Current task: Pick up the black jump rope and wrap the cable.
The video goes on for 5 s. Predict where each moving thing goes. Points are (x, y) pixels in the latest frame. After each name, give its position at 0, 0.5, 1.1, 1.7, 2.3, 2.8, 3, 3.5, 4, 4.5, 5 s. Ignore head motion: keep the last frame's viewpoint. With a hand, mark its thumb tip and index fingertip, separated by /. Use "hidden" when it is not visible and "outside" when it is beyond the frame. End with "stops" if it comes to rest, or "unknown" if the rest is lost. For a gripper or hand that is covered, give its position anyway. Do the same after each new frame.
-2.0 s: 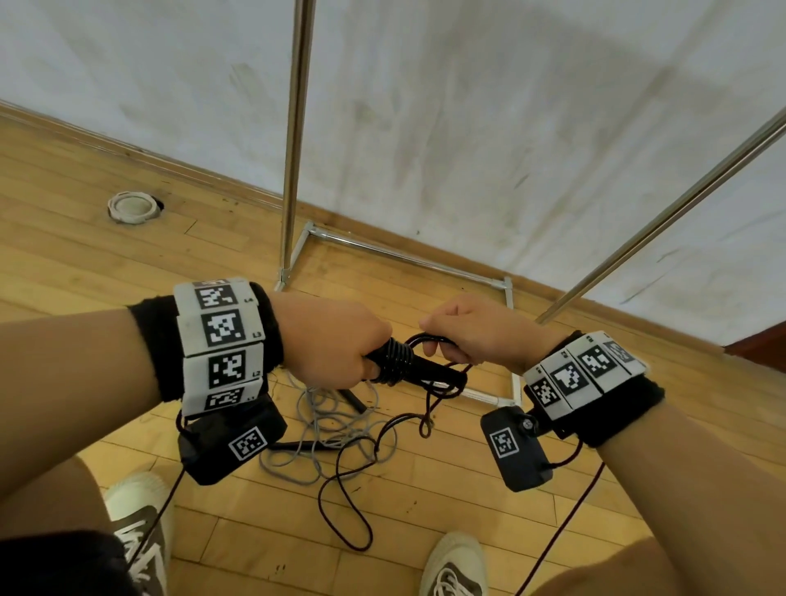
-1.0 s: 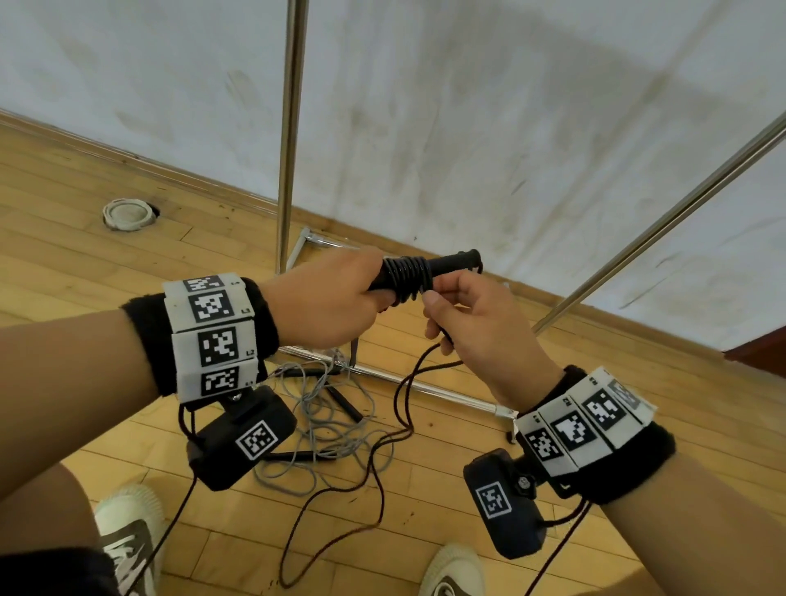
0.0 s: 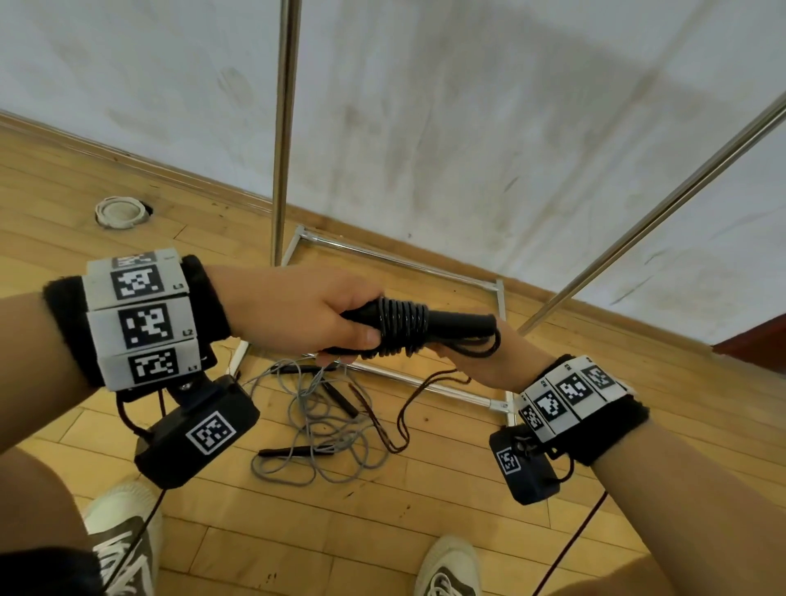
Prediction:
black jump rope: (400, 326) (396, 348) (403, 261) (414, 295) (405, 368) (385, 302) (392, 285) (417, 307) (414, 366) (394, 368) (381, 276)
left hand: (382, 336)/(378, 339) (378, 357)/(365, 352) (387, 276)/(379, 280) (389, 310)/(391, 314) (378, 377)/(367, 373) (365, 311)/(353, 309) (374, 299)/(366, 301) (388, 322)/(393, 324) (382, 375)/(376, 379) (368, 376)/(358, 371) (355, 290)/(352, 296)
right hand: (423, 340)/(414, 347) (410, 303)/(427, 325) (434, 280)/(422, 298) (435, 317)/(424, 325) (424, 340)/(456, 347) (437, 311)/(420, 314) (438, 314)/(423, 311) (448, 340)/(437, 348) (455, 369)/(453, 377) (422, 327)/(462, 341) (438, 300)/(414, 299)

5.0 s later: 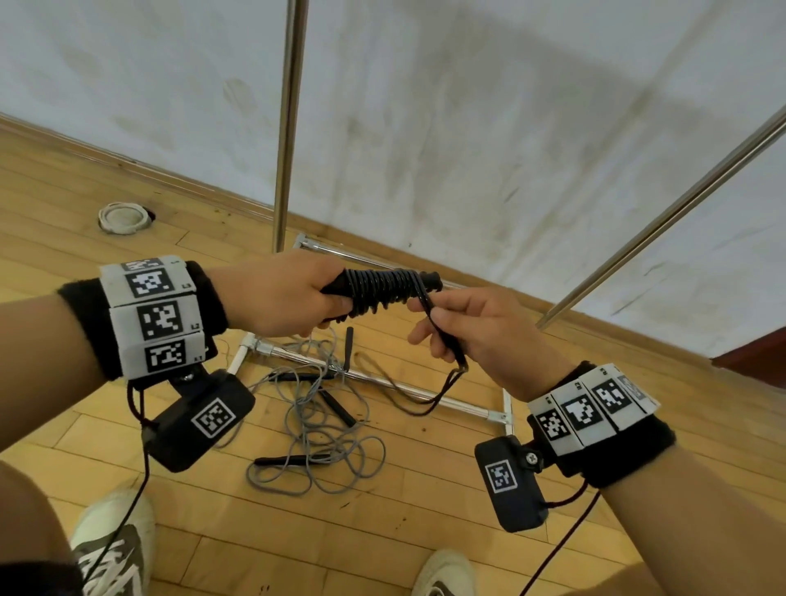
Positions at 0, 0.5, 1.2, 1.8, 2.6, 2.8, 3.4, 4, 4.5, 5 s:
black jump rope: (378, 288) (394, 316) (385, 375) (385, 280) (403, 315) (400, 319) (390, 372) (393, 282) (407, 286) (413, 285)
left hand: (353, 302)/(350, 307) (360, 331)/(360, 334) (353, 383)/(340, 379) (362, 299)/(351, 298) (369, 333)/(367, 338) (365, 339)/(364, 341) (358, 384)/(346, 381) (370, 298)/(363, 304) (381, 304)/(387, 308) (373, 289)/(376, 322)
right hand: (435, 312)/(411, 311) (428, 351)/(431, 372) (415, 351)/(439, 348) (434, 301)/(425, 295) (432, 340)/(431, 372) (424, 349)/(412, 365) (410, 342)/(437, 340) (438, 299)/(423, 306) (435, 323)/(418, 335) (438, 315)/(446, 249)

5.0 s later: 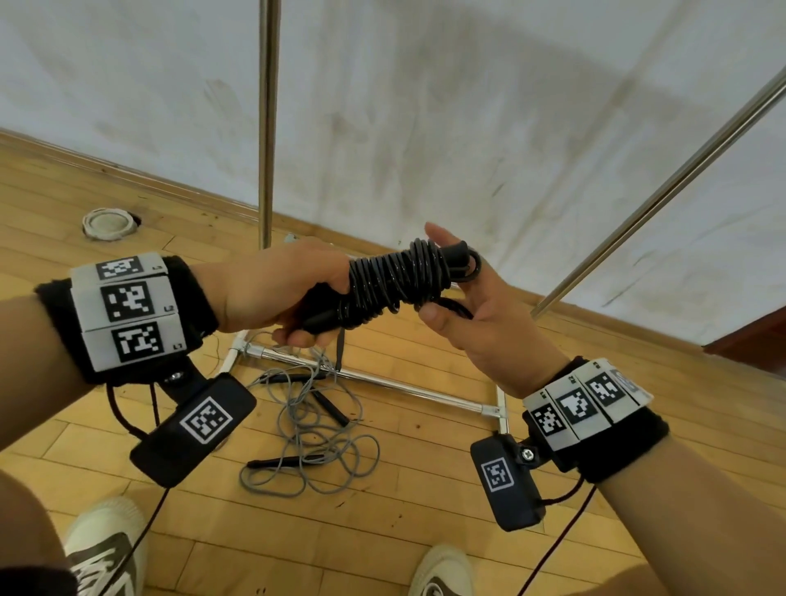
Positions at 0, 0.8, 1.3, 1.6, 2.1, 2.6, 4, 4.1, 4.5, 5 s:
black jump rope: (391, 280) (365, 274) (344, 283) (346, 279) (358, 295) (360, 316) (354, 308) (353, 308) (350, 309) (353, 297)
left hand: (349, 285)/(355, 318) (402, 290)/(387, 282) (390, 310)/(380, 298) (392, 295)/(380, 294) (397, 295)/(362, 307) (384, 291)/(366, 313) (389, 288)/(393, 311) (385, 286)/(388, 310) (381, 293)/(353, 314) (388, 323)/(372, 309)
right hand: (418, 309)/(424, 242) (362, 314)/(386, 302) (411, 297)/(413, 288) (447, 259)/(432, 259) (391, 282)/(395, 275) (384, 294)/(390, 289) (386, 289)/(388, 288) (385, 289)/(386, 292) (381, 281)/(372, 299) (417, 256)/(416, 255)

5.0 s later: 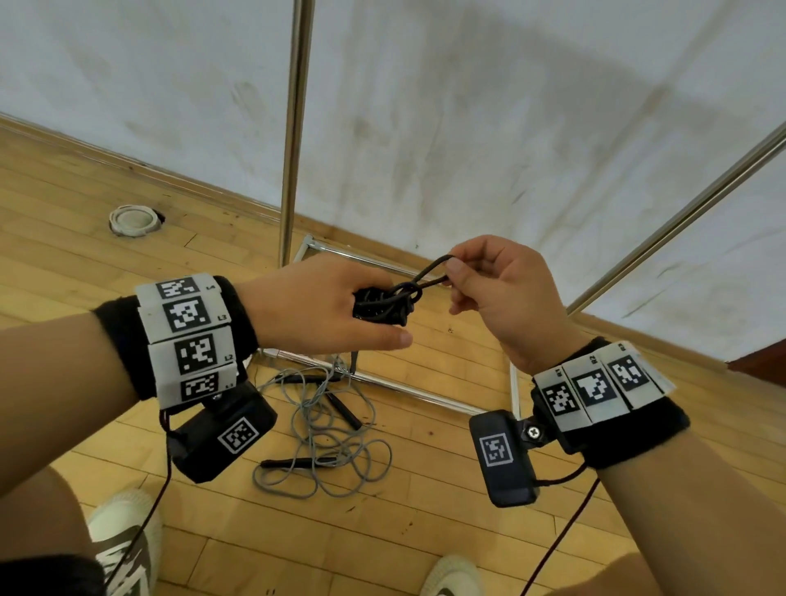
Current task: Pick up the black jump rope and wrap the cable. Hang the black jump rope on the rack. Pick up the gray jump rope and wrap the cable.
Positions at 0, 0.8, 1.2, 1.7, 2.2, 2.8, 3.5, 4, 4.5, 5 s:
black jump rope: (382, 305) (375, 302) (368, 298) (392, 349) (379, 348) (425, 280) outside outside outside outside
left hand: (419, 334)/(401, 318) (410, 277)/(396, 306) (389, 271)/(397, 289) (419, 303)/(421, 310) (408, 276)/(415, 285) (496, 119)/(486, 147) unknown
right hand: (446, 265)/(446, 264) (456, 254)/(446, 254) (487, 233)/(479, 226) (461, 242)/(453, 244) (441, 281)/(446, 267) (551, 176)/(534, 172) unknown

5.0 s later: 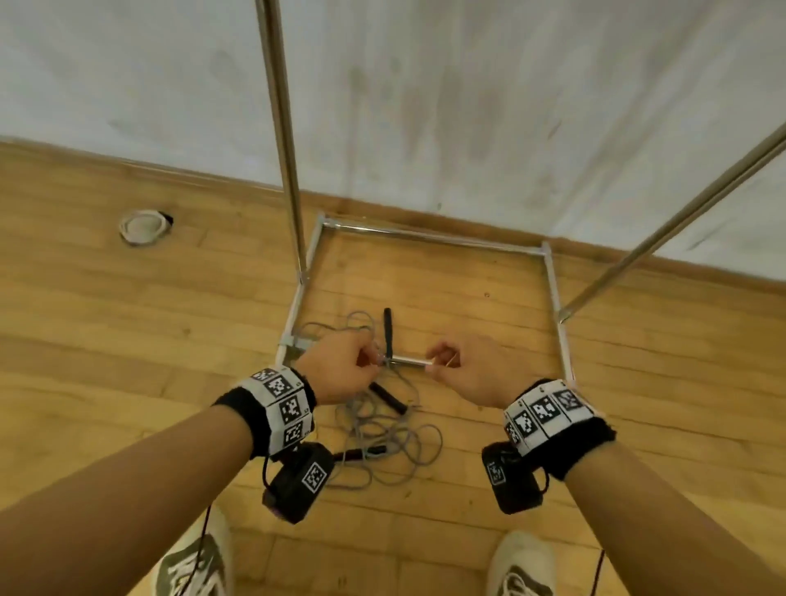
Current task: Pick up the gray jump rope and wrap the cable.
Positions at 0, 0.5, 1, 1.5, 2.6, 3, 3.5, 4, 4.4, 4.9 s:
gray jump rope with black handles: (372, 412) (372, 412) (388, 348) (425, 317) (644, 170) (639, 273) (519, 258) (529, 225) (541, 243) (489, 261)
left hand: (377, 365)/(377, 367) (376, 356)/(376, 338) (387, 336)/(387, 336) (400, 295)/(402, 305) (373, 318)/(377, 348) (422, 257)/(407, 297) (484, 260)/(464, 290) (430, 240)/(417, 281) (390, 226)/(382, 253) (463, 266)/(445, 303)
right hand: (423, 365)/(422, 358) (397, 358)/(385, 342) (399, 340)/(398, 341) (411, 331)/(417, 327) outside (659, 216)/(653, 215) (514, 251)/(517, 253) (542, 208)/(544, 228) (552, 223)/(570, 252) (463, 282)/(461, 279)

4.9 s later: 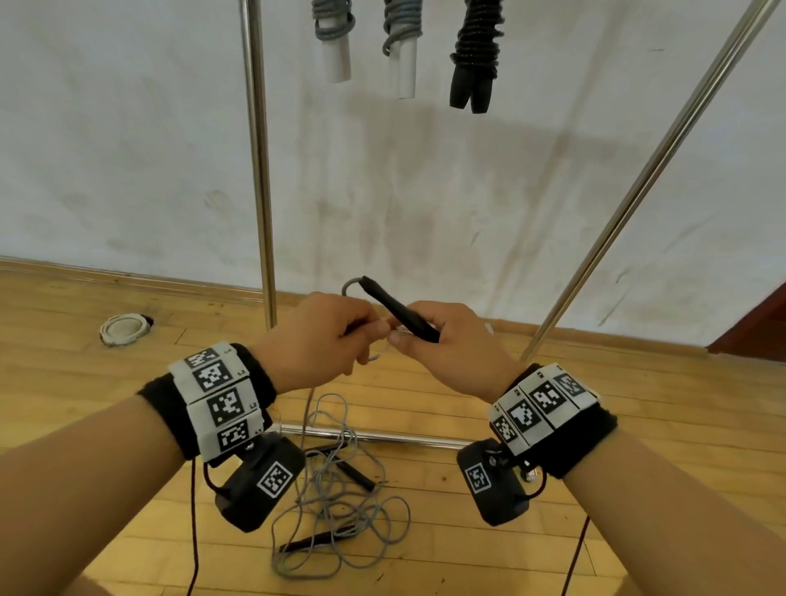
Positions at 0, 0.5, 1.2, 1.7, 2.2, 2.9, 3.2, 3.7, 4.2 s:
gray jump rope with black handles: (395, 313) (415, 292) (413, 330) (438, 299) (417, 329) (398, 314) (435, 287) (416, 317) (451, 294)
left hand: (386, 321)/(376, 346) (352, 348)/(346, 367) (399, 329)/(387, 351) (357, 354)/(352, 371) (357, 340)/(358, 353) (358, 330)/(356, 343) (345, 338)/(341, 360) (382, 318)/(378, 343) (357, 334)/(345, 354)
right hand: (388, 333)/(386, 330) (444, 276)/(450, 294) (407, 330)/(409, 336) (451, 287)/(457, 303) (449, 323)/(445, 315) (409, 301)/(417, 314) (462, 269)/(461, 281) (409, 316)/(401, 306) (491, 265)/(491, 284)

